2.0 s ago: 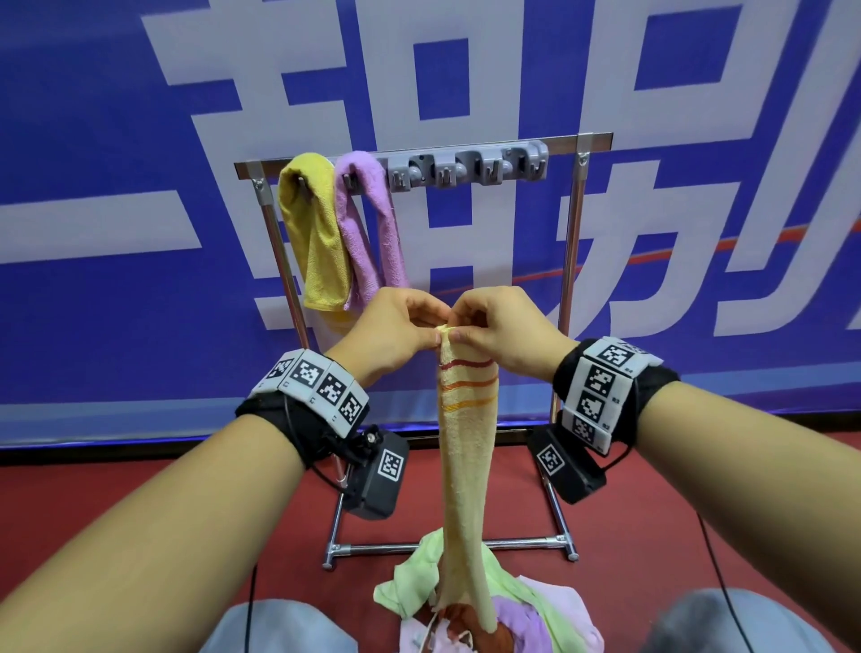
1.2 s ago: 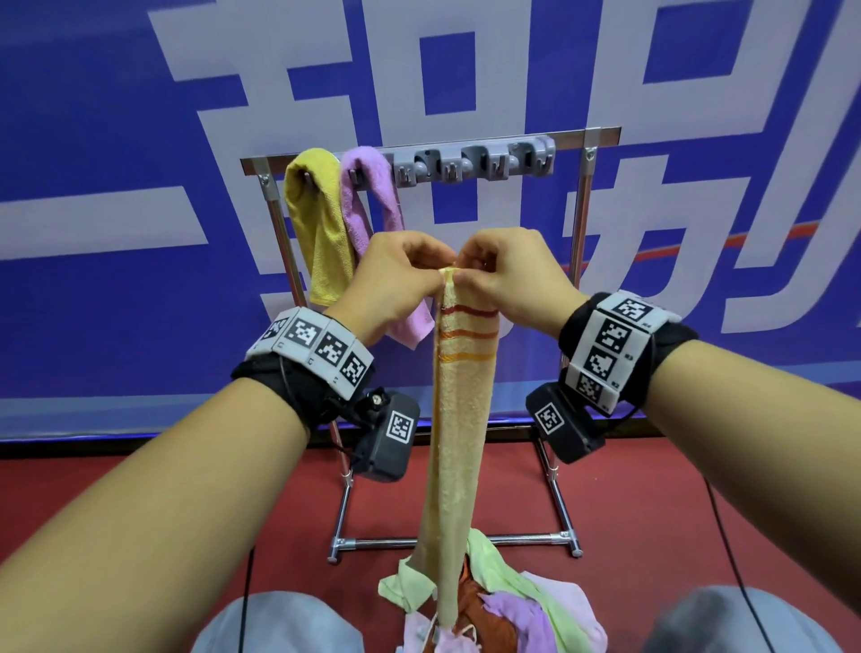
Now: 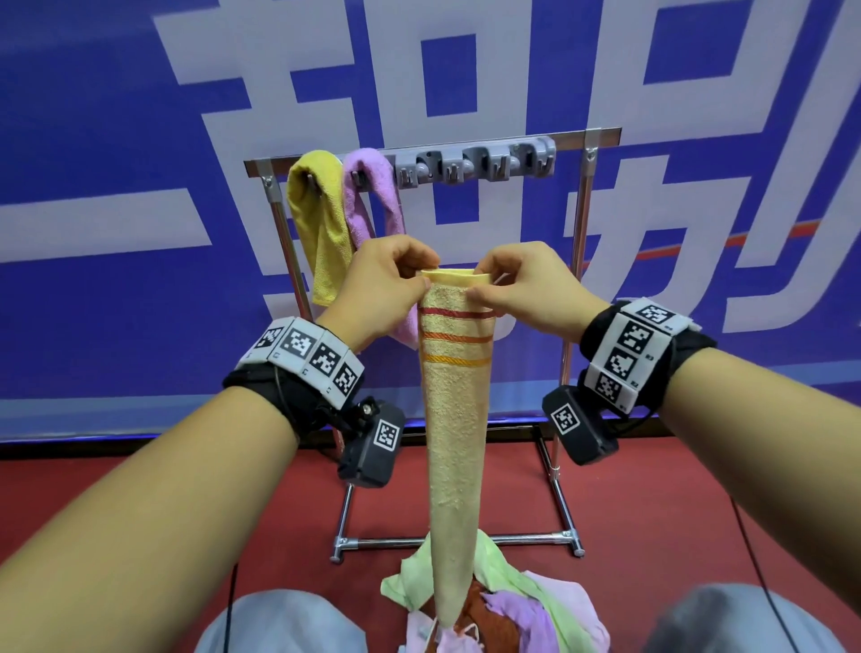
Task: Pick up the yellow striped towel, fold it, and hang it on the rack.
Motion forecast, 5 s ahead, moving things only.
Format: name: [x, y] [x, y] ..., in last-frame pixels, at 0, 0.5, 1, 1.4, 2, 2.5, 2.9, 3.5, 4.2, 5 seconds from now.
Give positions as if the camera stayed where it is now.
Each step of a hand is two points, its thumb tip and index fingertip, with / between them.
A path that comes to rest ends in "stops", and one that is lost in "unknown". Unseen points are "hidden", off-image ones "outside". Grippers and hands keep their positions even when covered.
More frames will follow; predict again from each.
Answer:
yellow striped towel: [456, 434] [481, 430] [500, 434] [505, 404] [499, 289] [465, 262] [474, 238] [489, 244] [462, 236] [452, 219]
left hand: [424, 280]/[434, 261] [439, 275]/[451, 259] [484, 277]/[489, 278] [493, 207]/[508, 204] [451, 11]/outside [344, 45]/[362, 35] [323, 182]/[332, 181] [490, 208]/[468, 185] [422, 136]/[440, 136] [377, 210]/[413, 220]
right hand: [470, 293]/[478, 290] [479, 276]/[487, 256] [488, 284]/[497, 250] [508, 327]/[505, 315] [493, 305]/[498, 298] [467, 273]/[467, 271] [492, 231]/[479, 233] [483, 188]/[475, 179] [471, 227]/[469, 213] [509, 198]/[488, 202]

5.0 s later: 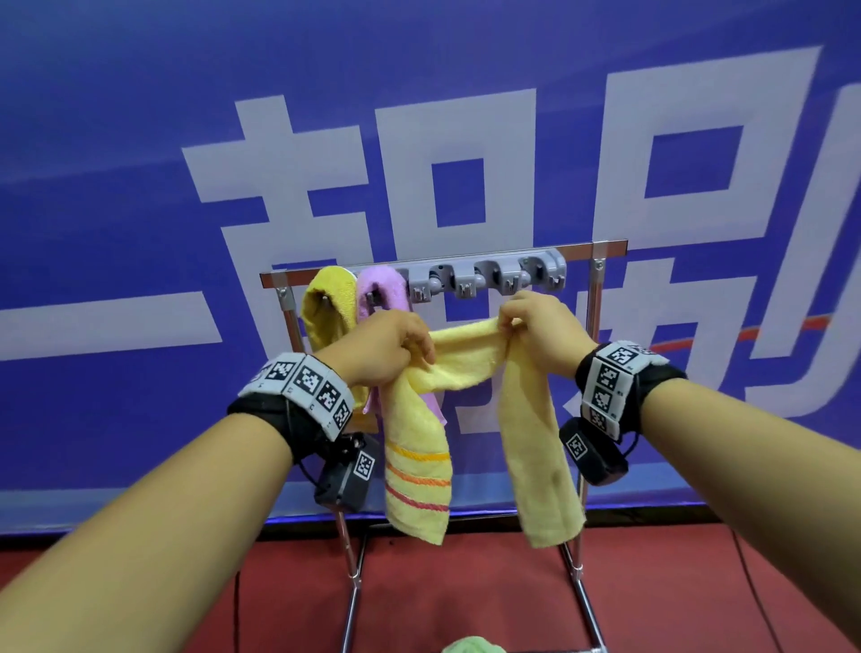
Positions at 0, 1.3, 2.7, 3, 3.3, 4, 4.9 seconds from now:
yellow striped towel: [471, 357] [444, 317] [437, 328] [416, 339] [415, 342] [418, 340] [425, 346]
pinkish-purple towel: [385, 296] [385, 296] [385, 296] [385, 296] [385, 296] [385, 296] [372, 330]
left hand: [395, 351]/[432, 362] [395, 285]/[397, 269] [406, 312]/[410, 308] [389, 281]/[388, 284] [392, 293]/[388, 290] [386, 284]/[396, 276] [369, 293]/[383, 296]
right hand: [527, 332]/[505, 337] [448, 269]/[441, 255] [441, 286]/[442, 287] [415, 292]/[404, 283] [411, 304]/[397, 290] [416, 293]/[408, 297] [402, 295]/[407, 294]

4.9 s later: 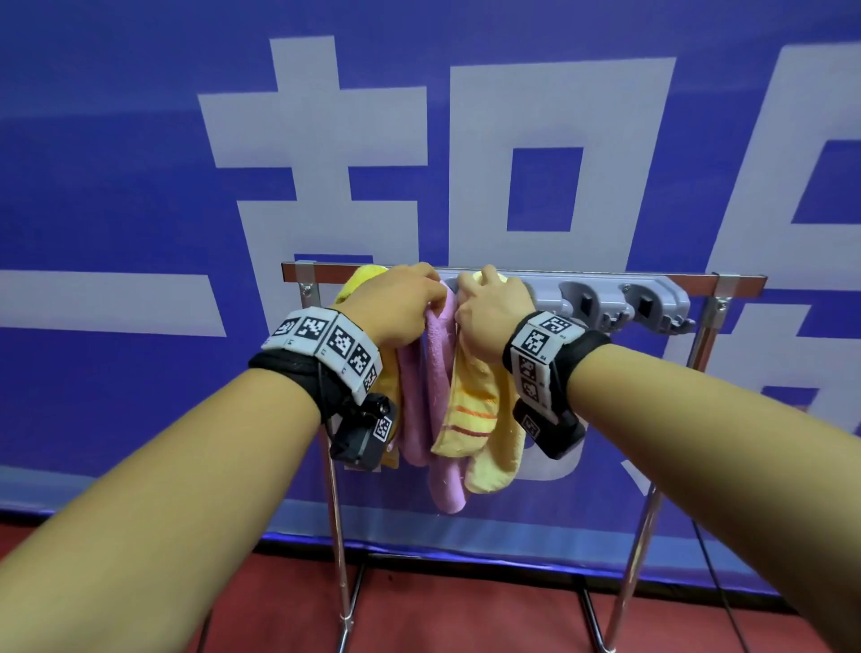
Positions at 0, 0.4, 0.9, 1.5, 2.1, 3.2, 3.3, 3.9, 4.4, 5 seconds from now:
yellow striped towel: [480, 388] [476, 383] [478, 382] [481, 387] [476, 381] [474, 383] [476, 381] [477, 368] [498, 358] [474, 379]
left hand: [417, 310]/[435, 317] [442, 321]/[444, 306] [434, 294]/[437, 291] [424, 264]/[421, 265] [444, 304]/[442, 300] [419, 299]/[442, 289] [420, 304]/[441, 302] [437, 312]/[449, 309] [452, 335]/[468, 324] [434, 293]/[429, 282]
right hand: [460, 317]/[463, 314] [469, 326]/[457, 318] [477, 321]/[455, 317] [472, 329]/[464, 339] [492, 309]/[472, 301] [504, 322]/[461, 298] [505, 326]/[463, 301] [472, 449]/[451, 433] [507, 433]/[506, 430] [496, 310]/[476, 297]

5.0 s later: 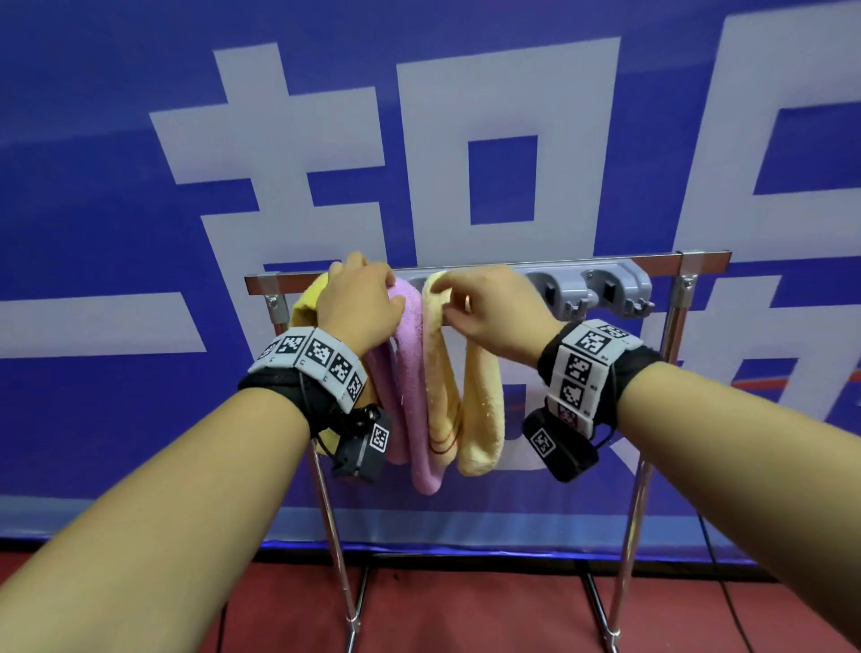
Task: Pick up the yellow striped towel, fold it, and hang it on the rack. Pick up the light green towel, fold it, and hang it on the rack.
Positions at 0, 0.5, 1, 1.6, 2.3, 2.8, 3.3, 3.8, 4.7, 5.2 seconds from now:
yellow striped towel: [456, 374] [460, 366] [466, 370] [481, 439] stops
pinkish-purple towel: [405, 374] [408, 371] [410, 376] [405, 436] stops
left hand: [396, 294]/[392, 283] [390, 281]/[381, 290] [395, 275]/[388, 280] [434, 358]/[444, 324] outside/[485, 647] outside outside outside outside outside
right hand: [453, 306]/[434, 295] [458, 313]/[445, 286] [468, 315]/[446, 289] [514, 382]/[492, 315] outside/[530, 612] outside outside outside outside [571, 650]/[570, 646]

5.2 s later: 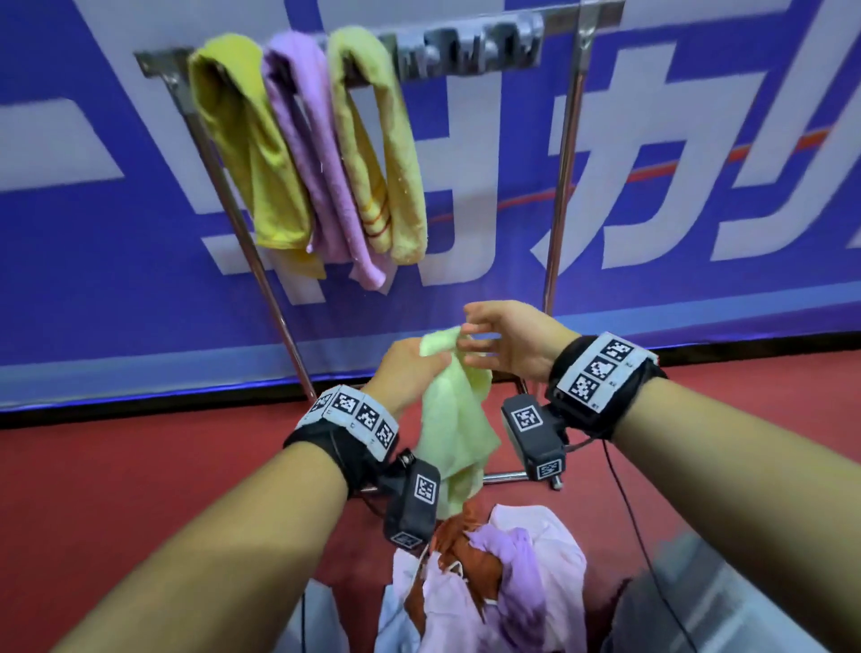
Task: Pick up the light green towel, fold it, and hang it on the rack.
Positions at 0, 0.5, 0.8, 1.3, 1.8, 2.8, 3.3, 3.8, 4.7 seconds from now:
light green towel: [453, 424] [449, 413] [445, 435] [434, 422] [435, 382] [460, 338] [466, 382] [470, 387] [402, 435]
left hand: [446, 360]/[456, 355] [435, 299]/[439, 294] [429, 317]/[436, 319] [452, 328]/[454, 315] [375, 321]/[392, 321] [313, 288]/[320, 299] [299, 265]/[312, 279] [301, 269]/[311, 287] [396, 227]/[409, 227]
right hand: [463, 316]/[464, 316] [475, 377]/[484, 376] [455, 319]/[460, 319] [446, 256]/[428, 253] [470, 246]/[470, 213] [558, 107]/[559, 108] [577, 127]/[565, 142] [581, 165]/[571, 185] [431, 237]/[428, 240]

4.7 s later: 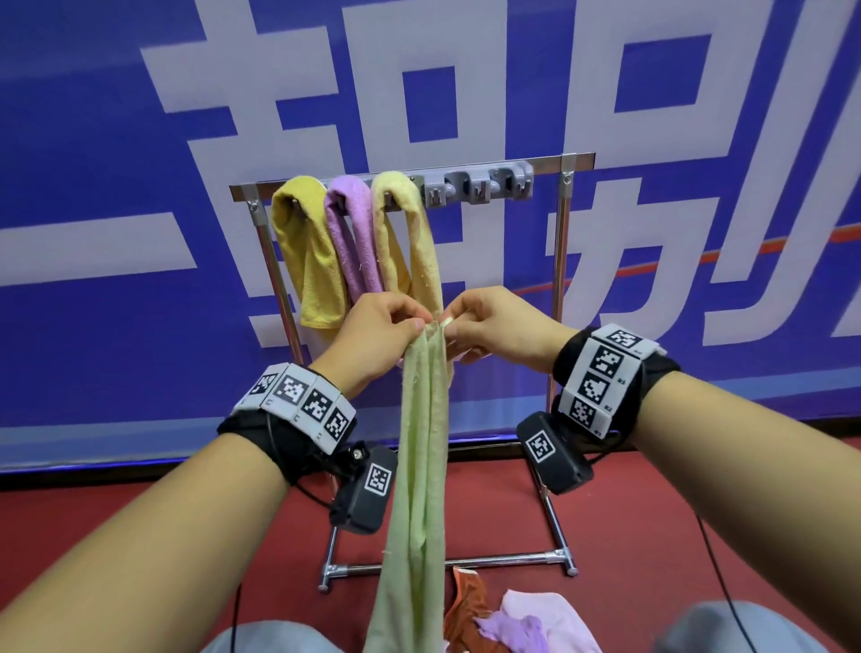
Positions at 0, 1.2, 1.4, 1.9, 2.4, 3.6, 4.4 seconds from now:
light green towel: [421, 485] [444, 482] [441, 482] [441, 445] [439, 348] [421, 292] [431, 321]
left hand: [421, 319]/[431, 319] [445, 343]/[444, 321] [443, 342]/[442, 321] [410, 276]/[412, 259] [385, 198]/[388, 177] [347, 184]/[368, 174] [362, 181]/[380, 178]
right hand: [447, 327]/[445, 329] [440, 327]/[443, 326] [436, 326]/[442, 326] [473, 338]/[476, 337] [505, 226]/[521, 238] [468, 143]/[472, 150] [474, 179]/[475, 180]

